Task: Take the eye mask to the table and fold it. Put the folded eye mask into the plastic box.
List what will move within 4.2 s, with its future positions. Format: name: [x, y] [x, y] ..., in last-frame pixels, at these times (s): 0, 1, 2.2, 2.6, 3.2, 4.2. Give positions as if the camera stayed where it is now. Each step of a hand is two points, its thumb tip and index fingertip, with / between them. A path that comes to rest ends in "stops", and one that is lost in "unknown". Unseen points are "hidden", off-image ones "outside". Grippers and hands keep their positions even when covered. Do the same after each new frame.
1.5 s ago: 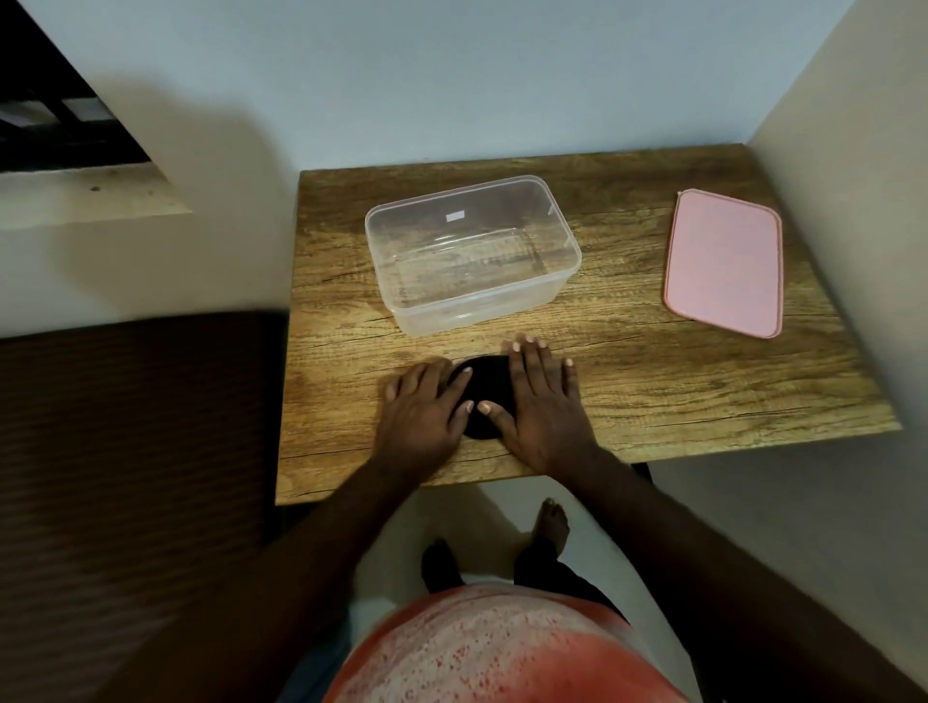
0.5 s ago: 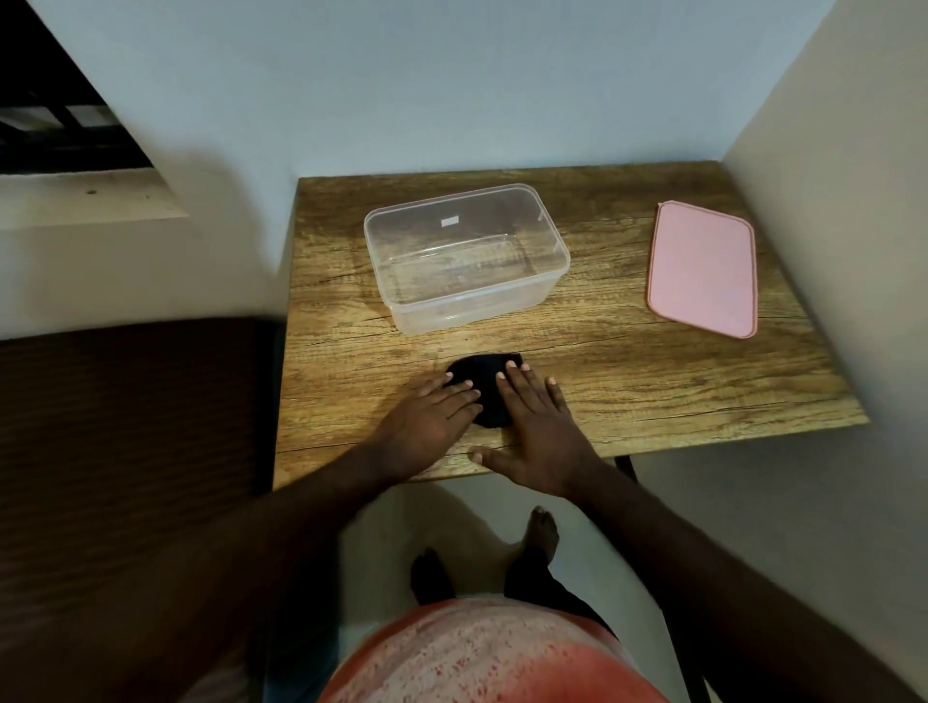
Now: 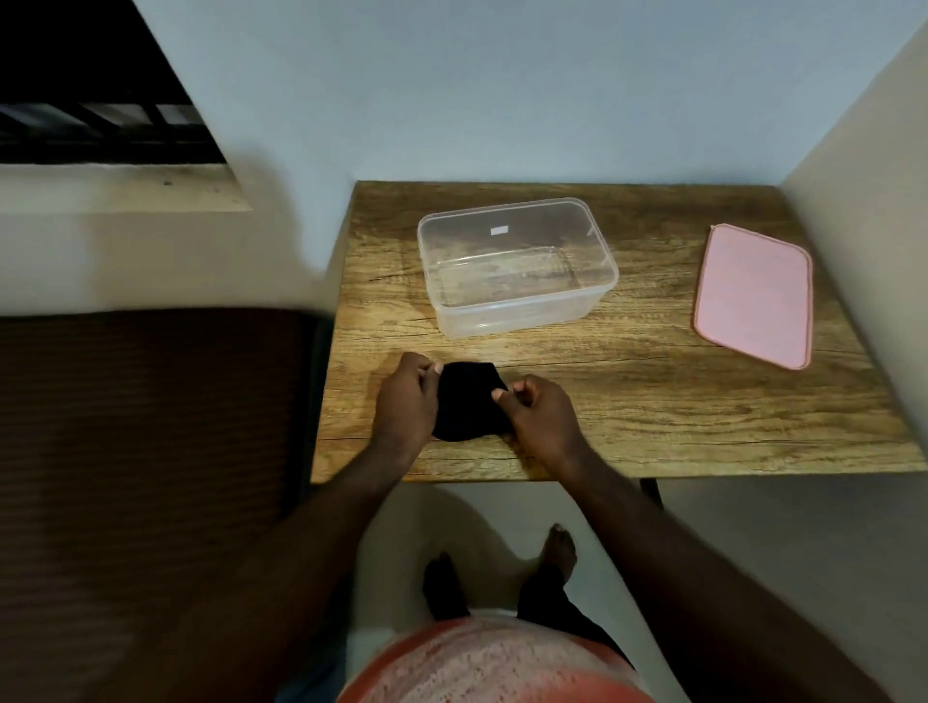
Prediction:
black eye mask: [470, 401] [461, 409] [461, 408] [457, 409] [460, 420] [504, 316]
clear plastic box: [515, 270] [515, 270] [539, 292] stops
left hand: [435, 362]/[432, 369] [450, 416]/[439, 381] [444, 297]/[430, 286] [457, 389]/[438, 354] [471, 405]/[449, 396] [471, 325]/[480, 332]
right hand: [497, 391]/[502, 402] [462, 444]/[473, 389] [567, 332]/[569, 314] [483, 427]/[476, 401] [479, 428]/[473, 411] [531, 314]/[515, 300]

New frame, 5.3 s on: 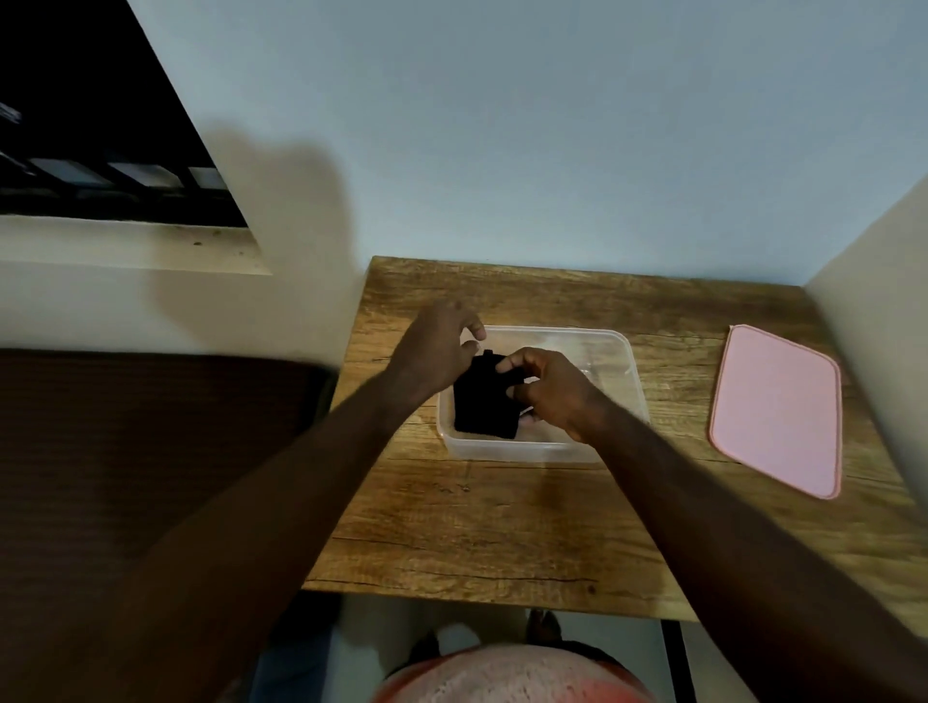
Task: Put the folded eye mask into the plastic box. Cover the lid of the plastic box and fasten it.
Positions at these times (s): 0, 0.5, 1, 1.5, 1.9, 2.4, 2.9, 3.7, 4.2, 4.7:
black eye mask: [489, 396] [474, 406] [469, 407] [463, 410] [467, 409] [487, 408] stops
pink plastic lid: [777, 410] [777, 410] [777, 410] [777, 410] [777, 410] [777, 410] [777, 410] [781, 420] [777, 469] [812, 474]
left hand: [473, 343]/[481, 336] [437, 350]/[431, 314] [440, 358]/[429, 331] [436, 358]/[434, 345] [435, 358]/[437, 344] [480, 339]/[481, 343] [726, 470]/[738, 455] [726, 503]/[729, 468] [715, 521]/[716, 500] [762, 474]/[776, 457]
right hand: [514, 395]/[497, 373] [487, 428]/[480, 373] [481, 437]/[465, 375] [464, 441]/[451, 402] [460, 439]/[449, 400] [549, 385]/[545, 382] [722, 487]/[724, 485] [742, 480]/[747, 474] [715, 531]/[727, 532] [922, 516]/[862, 477]

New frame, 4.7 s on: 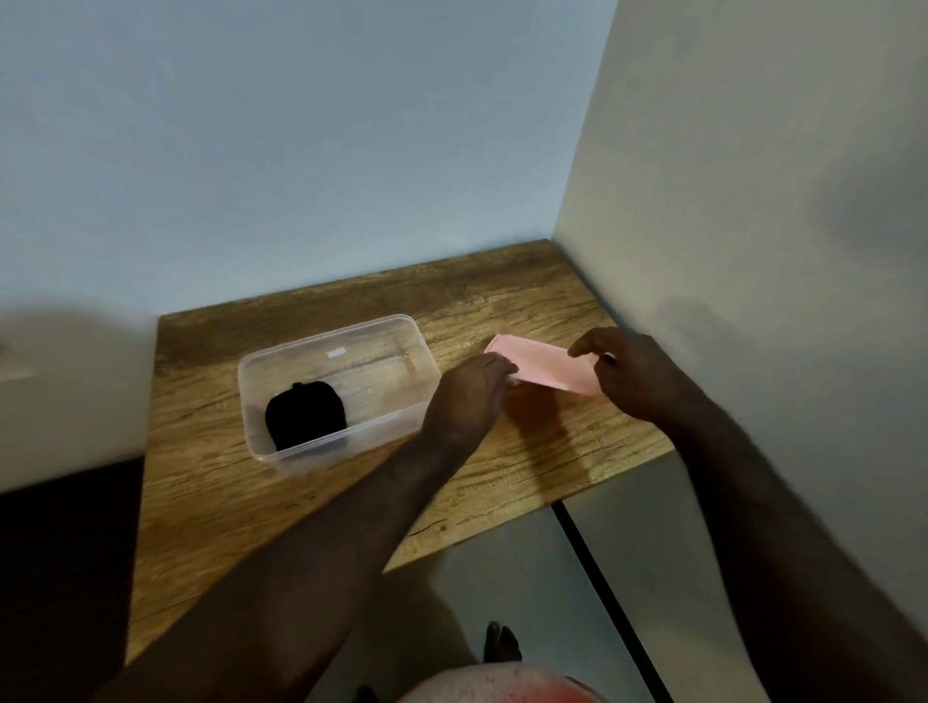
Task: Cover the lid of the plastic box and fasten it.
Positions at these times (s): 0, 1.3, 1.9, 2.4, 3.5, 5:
clear plastic box: [342, 393] [342, 393] [342, 393] [347, 404] [338, 412] [328, 422]
pink plastic lid: [551, 365] [341, 382] [343, 378] [342, 375] [336, 389] [329, 395]
left hand: [509, 376]/[515, 361] [247, 429]/[242, 429] [250, 422]/[245, 423] [249, 417]/[248, 423] [358, 472]/[360, 479] [342, 486]/[342, 500]
right hand: [607, 363]/[573, 353] [418, 345]/[413, 330] [433, 355]/[423, 327] [430, 352]/[430, 342] [403, 352]/[414, 354] [432, 358]/[431, 360]

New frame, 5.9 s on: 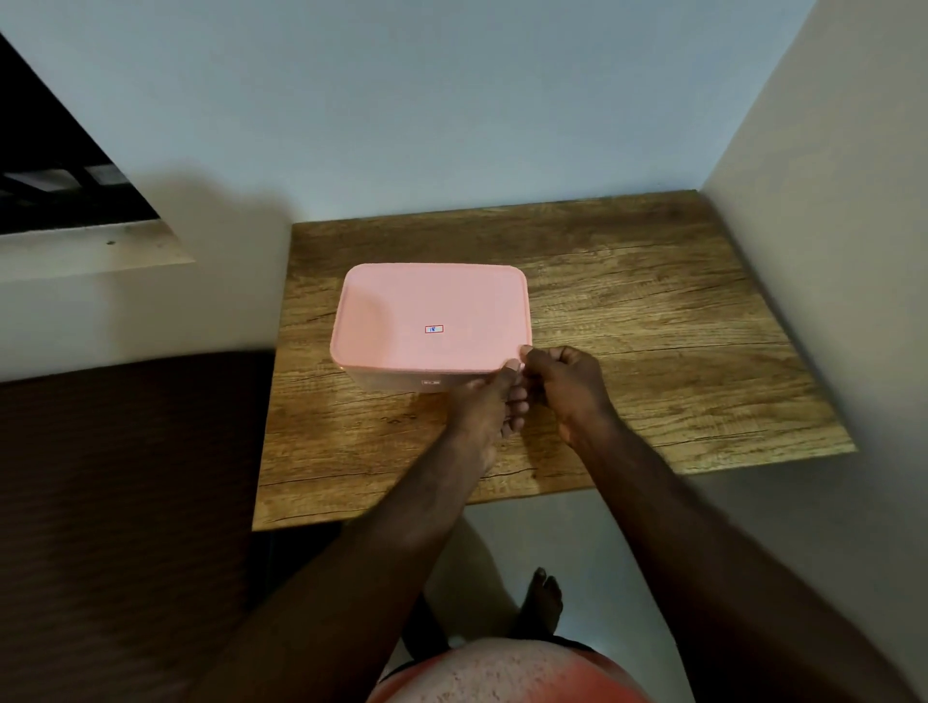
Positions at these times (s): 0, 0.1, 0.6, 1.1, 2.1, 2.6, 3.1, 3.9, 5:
clear plastic box: [432, 341] [438, 338] [442, 338] [435, 335] [439, 334] [407, 311] [384, 287] [357, 243] [355, 227]
pink plastic lid: [432, 316] [436, 313] [441, 313] [436, 311] [438, 307] [403, 286] [379, 261] [356, 220] [354, 204]
left hand: [519, 367]/[525, 381] [510, 387]/[513, 392] [350, 357]/[361, 376] [354, 356]/[357, 368] [405, 372]/[416, 320] [368, 344]/[365, 294] [340, 327]/[343, 281] [315, 275]/[322, 232] [313, 255]/[323, 215]
right hand: [525, 350]/[528, 362] [532, 336]/[535, 345] [430, 367]/[417, 397] [372, 367]/[363, 396] [484, 356]/[472, 304] [447, 329]/[433, 282] [417, 318]/[407, 262] [394, 260]/[383, 221] [391, 246]/[383, 207]

